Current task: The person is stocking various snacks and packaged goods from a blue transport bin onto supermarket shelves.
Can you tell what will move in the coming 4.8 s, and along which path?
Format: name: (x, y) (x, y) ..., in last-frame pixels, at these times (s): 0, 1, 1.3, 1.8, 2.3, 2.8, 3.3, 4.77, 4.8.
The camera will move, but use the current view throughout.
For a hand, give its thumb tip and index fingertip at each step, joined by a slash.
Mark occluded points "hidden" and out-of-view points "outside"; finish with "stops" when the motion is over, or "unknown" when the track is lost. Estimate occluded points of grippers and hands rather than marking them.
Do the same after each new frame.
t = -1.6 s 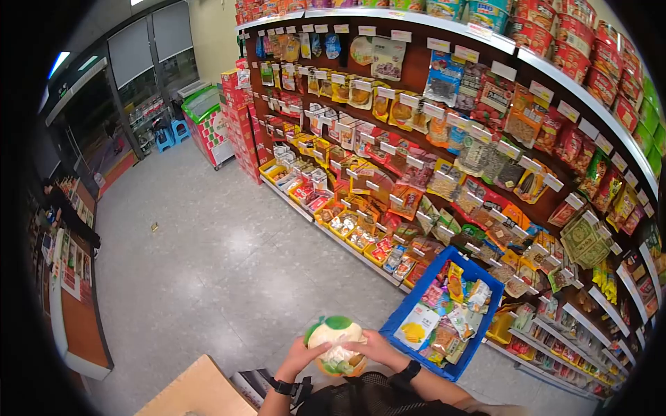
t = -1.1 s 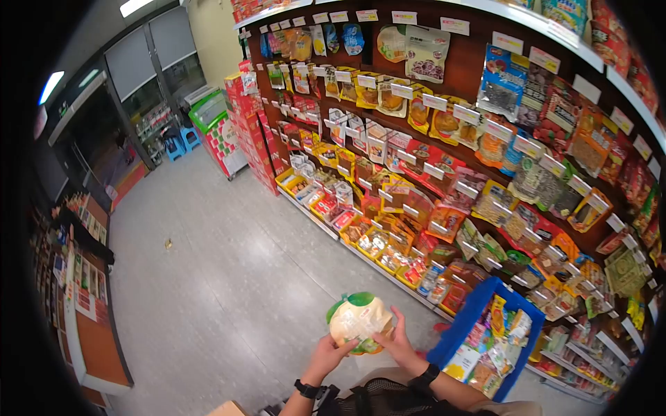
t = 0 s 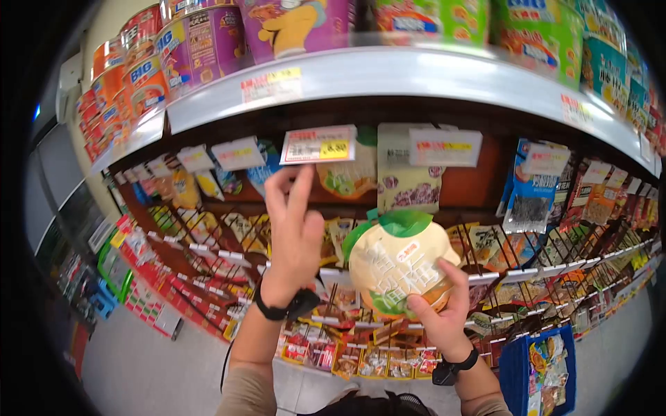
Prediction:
round cream snack pouch with green leaf top: (401, 262) (364, 211) (356, 169) stops
pink hawthorn candy packet: (534, 385) (534, 385) (534, 385) (534, 385) (534, 385) (534, 382) (536, 388) outside outside
hinged price tag with red border: (318, 145) (353, 125) (363, 102) stops
left hand: (322, 213)/(307, 166) (297, 198)/(289, 136) (342, 261)/(318, 210) (499, 401)/(500, 397) (534, 409)/(532, 408) (537, 376)/(532, 373) (541, 397)/(537, 391) outside outside
right hand: (411, 302)/(439, 264) (358, 236)/(394, 198) (374, 249)/(404, 205) outside outside (545, 412)/(544, 412) (535, 399)/(534, 399) outside outside

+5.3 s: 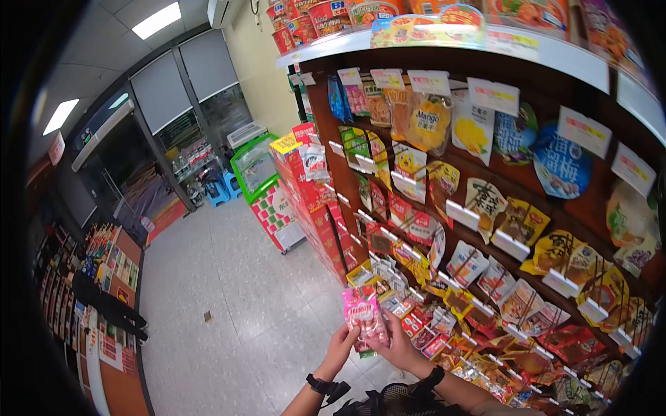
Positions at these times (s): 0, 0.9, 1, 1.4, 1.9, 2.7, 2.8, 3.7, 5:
pink hawthorn candy packet: (365, 318) (296, 115) (291, 108) (287, 90) (292, 90) (284, 88) (284, 88) (312, 90) hidden
hinged white price tag: (350, 76) (350, 76) (343, 82) (344, 70) (341, 71) (328, 75) (327, 73) (328, 69) hidden
left hand: (356, 329)/(363, 329) (291, 94)/(309, 86) (289, 95)/(299, 83) (291, 87)/(295, 73) (295, 90)/(297, 75) (297, 90)/(299, 76) (293, 88)/(296, 73) (299, 88)/(300, 73) (402, 415)/(402, 415)
right hand: (371, 342)/(384, 312) (314, 152)/(332, 133) (309, 143)/(326, 124) (302, 112)/(319, 94) (305, 107)/(325, 92) (298, 119)/(314, 103) (297, 117)/(312, 100) (317, 105)/(332, 91) outside

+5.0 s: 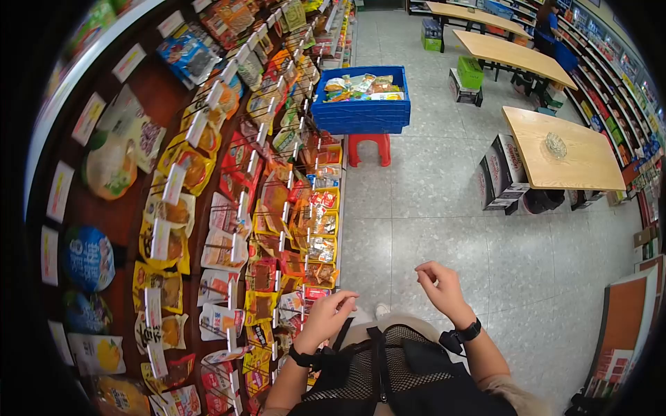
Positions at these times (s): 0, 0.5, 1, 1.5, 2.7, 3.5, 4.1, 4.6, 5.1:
white dried mango pouch: (387, 97) (387, 97) (387, 97) (385, 94) (366, 81) (374, 243) (350, 337) (237, 404) (151, 365)
left hand: (354, 301)/(357, 296) (391, 182)/(395, 184) (366, 95)/(369, 97) (375, 94)/(379, 96) (367, 73)/(366, 76) (393, 228)/(387, 237) (371, 340)/(360, 350) outside (119, 398)/(103, 399)
right hand: (422, 275)/(420, 271) (424, 194)/(423, 194) (401, 91)/(401, 92) (394, 88)/(393, 84) (377, 73)/(374, 77) (376, 200)/(357, 215) (366, 296)/(354, 310) (246, 386)/(229, 384) (168, 387)/(136, 345)

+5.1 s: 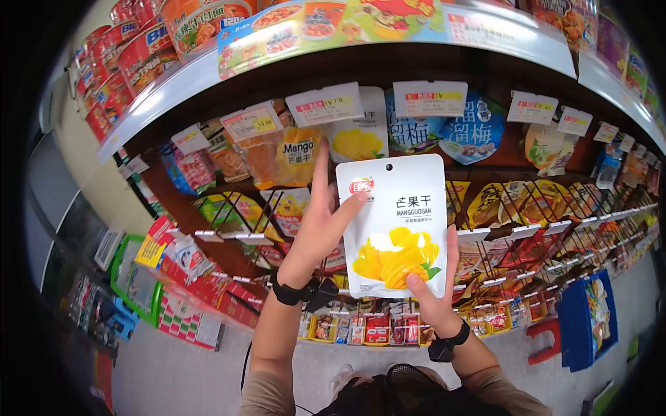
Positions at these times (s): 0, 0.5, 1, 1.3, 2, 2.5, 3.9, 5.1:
white dried mango pouch: (393, 226) (381, 202) (368, 186) (369, 181) (366, 139) stops
round blue plum pouch: (593, 345) (593, 345) (593, 345) (593, 345) (593, 345) (593, 345) (593, 345) (602, 332)
hinged white price tag: (325, 105) (325, 78) (326, 77) (331, 78) (446, 102) stops
left hand: (363, 193)/(325, 145) (301, 164)/(292, 97) (287, 156)/(286, 98) (293, 160)/(287, 104) (437, 339)/(441, 334) (529, 370)/(526, 373) (608, 316)/(606, 320) (607, 328)/(604, 331)
right hand: (411, 279)/(446, 229) (356, 256)/(424, 219) (341, 236)/(398, 180) (350, 216)/(393, 169) (448, 340)/(451, 331) (551, 401)/(551, 399) (617, 337)/(616, 339) (607, 337)/(602, 338)

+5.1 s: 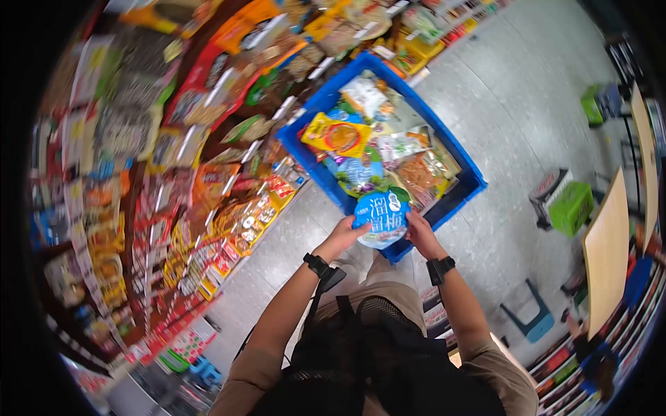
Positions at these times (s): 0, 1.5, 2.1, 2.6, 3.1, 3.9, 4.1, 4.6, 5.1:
round blue plum pouch: (381, 217) (225, 380) (143, 357) (112, 351) (97, 345) (84, 317) stops
hinged white price tag: (69, 316) (69, 316) (69, 316) (69, 316) (71, 329) (78, 336) stops
hinged white price tag: (87, 357) (87, 357) (87, 357) (80, 346) (85, 339) stops
left hand: (373, 225)/(376, 222) (216, 379)/(219, 377) (128, 367)/(125, 358) (103, 378)/(89, 361) (102, 379)/(91, 368) (118, 369)/(111, 367) (145, 355)/(141, 353) (204, 329)/(206, 324) (234, 279)/(235, 280)
right hand: (409, 216)/(402, 215) (215, 387)/(207, 383) (138, 363)/(127, 358) (109, 365)/(99, 360) (98, 364)/(89, 358) (91, 338)/(85, 336) (131, 351)/(126, 351) (311, 354)/(312, 355) (308, 341)/(308, 338)

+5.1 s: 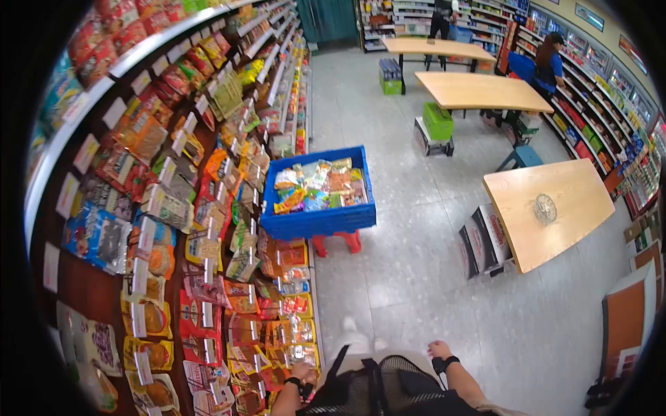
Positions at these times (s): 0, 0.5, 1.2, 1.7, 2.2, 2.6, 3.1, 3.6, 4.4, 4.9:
round green and light blue prune pouch: (315, 200) (315, 200) (315, 200) (315, 201) (289, 230) (287, 345) outside outside hidden hidden
left hand: (313, 363)/(316, 367) (306, 301)/(306, 304) (310, 200)/(313, 203) (312, 203)/(314, 205) (291, 237)/(287, 241) (305, 354)/(298, 355) outside unknown
right hand: (428, 345)/(427, 347) (423, 288)/(425, 294) (330, 193)/(331, 192) (319, 197)/(323, 198) (303, 221)/(302, 226) (292, 339)/(287, 339) outside/(218, 409) outside unknown

